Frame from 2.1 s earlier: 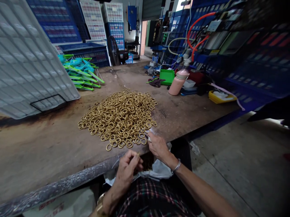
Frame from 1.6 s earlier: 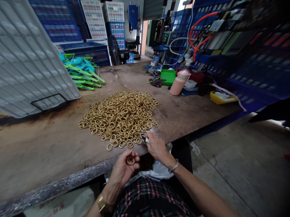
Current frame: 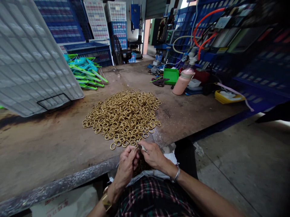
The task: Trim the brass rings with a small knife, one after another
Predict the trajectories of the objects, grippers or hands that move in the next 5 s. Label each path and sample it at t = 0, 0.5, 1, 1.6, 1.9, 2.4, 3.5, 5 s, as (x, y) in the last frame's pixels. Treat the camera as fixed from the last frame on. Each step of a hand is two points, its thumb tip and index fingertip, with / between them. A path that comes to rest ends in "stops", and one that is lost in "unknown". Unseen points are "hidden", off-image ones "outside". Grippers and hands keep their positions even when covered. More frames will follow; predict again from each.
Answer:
small knife: (142, 148) (140, 150) (139, 150) (145, 139) (145, 138) (143, 145) (142, 143) (141, 147)
brass ring: hidden hidden hidden (140, 141) (141, 141) (135, 146) (135, 148) (138, 154)
left hand: (136, 148)/(137, 154) (135, 148)/(136, 154) (135, 150)/(136, 156) (135, 150)/(135, 151) (134, 148)/(134, 153) (135, 146)/(135, 152) (135, 149)/(136, 153) (136, 155)/(136, 162)
right hand: (142, 149)/(138, 149) (144, 153)/(138, 150) (143, 152)/(138, 150) (144, 140)/(144, 138) (147, 140)/(145, 139) (138, 145)/(138, 147) (137, 145)/(135, 148) (144, 152)/(139, 149)

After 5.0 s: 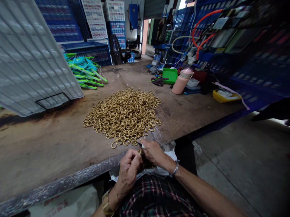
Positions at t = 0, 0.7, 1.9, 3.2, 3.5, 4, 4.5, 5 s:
small knife: (142, 145) (145, 137) (146, 140) (143, 143) (151, 131) (148, 131) (143, 143) (144, 140)
brass ring: hidden (143, 138) (139, 143) (139, 150) hidden hidden hidden hidden
brass ring: hidden hidden hidden hidden (146, 133) (146, 133) (138, 143) (137, 144)
left hand: (138, 153)/(138, 160) (133, 147)/(133, 147) (140, 145)/(141, 147) (139, 149)/(137, 155) (135, 146)/(136, 151) (135, 145)/(134, 146) (137, 143)/(137, 145) (139, 144)/(138, 150)
right hand: (145, 150)/(140, 147) (147, 139)/(145, 136) (139, 140)/(141, 145) (146, 147)/(142, 145) (151, 133)/(150, 132) (151, 133)/(149, 131) (145, 144)/(140, 142) (139, 139)/(140, 145)

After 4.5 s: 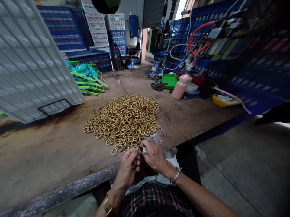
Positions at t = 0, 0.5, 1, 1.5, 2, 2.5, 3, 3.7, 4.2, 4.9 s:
small knife: (143, 149) (144, 147) (145, 148) (140, 154) (154, 137) (152, 143) (145, 146) (144, 147) (143, 152) (144, 146)
brass ring: hidden hidden hidden hidden hidden (146, 142) (136, 149) (137, 151) (137, 151) (138, 157)
left hand: (137, 150)/(137, 152) (139, 152)/(138, 157) (137, 152)/(137, 157) (137, 153)/(137, 160) (136, 153)/(137, 158) (137, 149)/(136, 152) (136, 150)/(137, 153) (137, 152)/(138, 158) (137, 152)/(136, 157) (137, 156)/(138, 162)
right hand: (145, 151)/(141, 148) (139, 146)/(140, 152) (141, 148)/(139, 152) (144, 158)/(139, 156) (154, 139)/(153, 136) (149, 143)/(149, 145) (138, 148)/(141, 152) (139, 148)/(139, 152) (143, 154)/(139, 153) (146, 148)/(143, 147)

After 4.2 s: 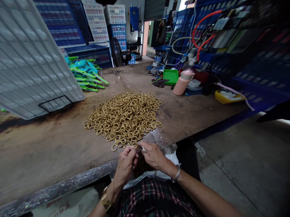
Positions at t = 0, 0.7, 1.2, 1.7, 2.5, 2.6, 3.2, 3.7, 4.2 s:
small knife: (143, 148) (144, 142) (137, 143) (143, 141) (143, 143) (143, 143) (140, 150) (138, 150) (140, 144)
brass ring: hidden (134, 145) (134, 145) (134, 147) (135, 149) (134, 148) (133, 149) (132, 151) (134, 154)
left hand: (136, 147)/(136, 152) (137, 151)/(137, 158) (126, 148)/(129, 151) (134, 148)/(135, 144) (135, 148)/(137, 153) (135, 148)/(137, 154) (133, 148)/(133, 153) (133, 149)/(132, 154) (134, 154)/(133, 160)
right hand: (143, 150)/(138, 149) (145, 144)/(143, 143) (139, 145)/(137, 144) (137, 146)/(138, 145) (136, 144)/(138, 151) (136, 144)/(138, 153) (138, 151)/(136, 154) (140, 153)/(136, 152) (143, 148)/(139, 145)

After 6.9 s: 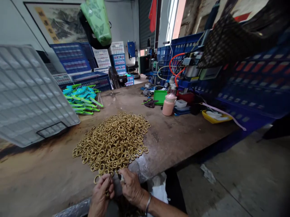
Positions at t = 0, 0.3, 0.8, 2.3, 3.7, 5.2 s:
small knife: (121, 177) (128, 174) (123, 199) (122, 202) (121, 170) (120, 189)
brass ring: (118, 172) (120, 177) (114, 202) (113, 201) hidden hidden
brass ring: hidden hidden hidden hidden (118, 171) (111, 198)
left hand: (112, 176)/(111, 175) (113, 178)/(113, 175) (110, 205)/(113, 209) (110, 204)/(111, 213) (118, 199)/(118, 200) (110, 200)/(112, 208)
right hand: (124, 182)/(118, 177) (123, 173)/(122, 177) (117, 198)/(118, 204) (120, 202)/(116, 206) (124, 171)/(122, 165) (114, 192)/(115, 197)

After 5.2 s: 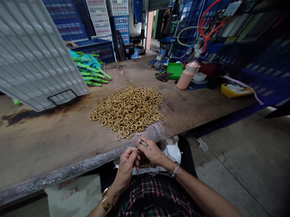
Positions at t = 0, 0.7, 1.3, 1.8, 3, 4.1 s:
small knife: (144, 143) (139, 150) (142, 133) (142, 132) (140, 140) (136, 134)
brass ring: (137, 149) (135, 150) (132, 152) (129, 157) hidden (128, 163)
brass ring: (139, 133) (139, 133) (139, 133) (139, 135) (133, 146) (128, 156)
left hand: (137, 150)/(138, 155) (134, 149)/(135, 155) (133, 150)/(135, 153) (130, 147)/(130, 150) (134, 147)/(134, 151) (130, 149)/(133, 154)
right hand: (138, 145)/(139, 148) (142, 153)/(137, 153) (142, 135)/(143, 132) (142, 133)/(141, 132) (135, 141)/(135, 146) (137, 136)/(137, 134)

